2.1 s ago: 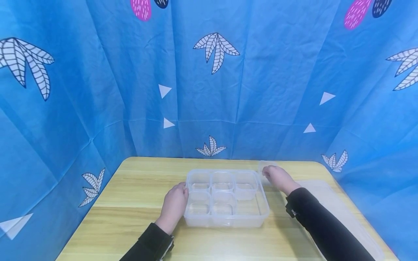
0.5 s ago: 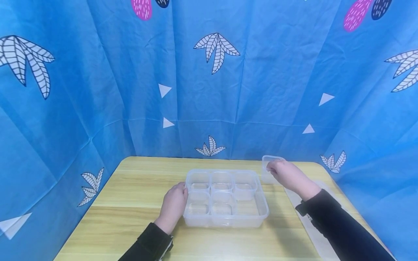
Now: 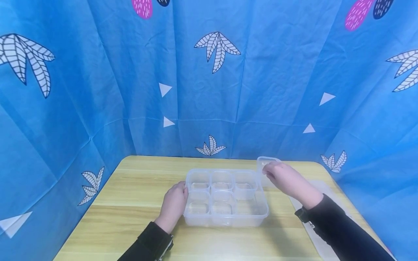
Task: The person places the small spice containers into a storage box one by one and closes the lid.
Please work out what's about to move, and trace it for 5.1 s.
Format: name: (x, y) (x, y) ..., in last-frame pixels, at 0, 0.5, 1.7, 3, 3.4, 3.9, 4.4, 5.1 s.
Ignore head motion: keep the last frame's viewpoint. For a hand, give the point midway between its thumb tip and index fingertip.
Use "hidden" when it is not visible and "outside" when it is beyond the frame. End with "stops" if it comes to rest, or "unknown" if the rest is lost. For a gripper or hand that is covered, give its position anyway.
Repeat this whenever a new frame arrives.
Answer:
small clear plastic spice container: (268, 170) (263, 175) (251, 191) (249, 202) stops
right hand: (261, 174) (256, 183) (247, 201) (243, 209) (242, 211) stops

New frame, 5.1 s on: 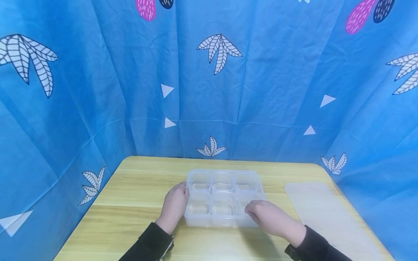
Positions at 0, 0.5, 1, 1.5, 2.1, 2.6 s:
right hand: (243, 215) (243, 213) (245, 211) (252, 205) (272, 196) (286, 197)

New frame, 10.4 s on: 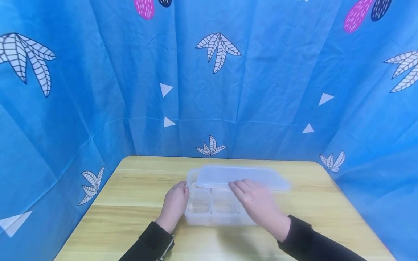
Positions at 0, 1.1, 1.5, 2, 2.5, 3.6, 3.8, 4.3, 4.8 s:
translucent plastic box lid: (243, 178) (232, 192) stops
right hand: (230, 187) (221, 215) (222, 215) (223, 215) (224, 211) (259, 183) (262, 183) stops

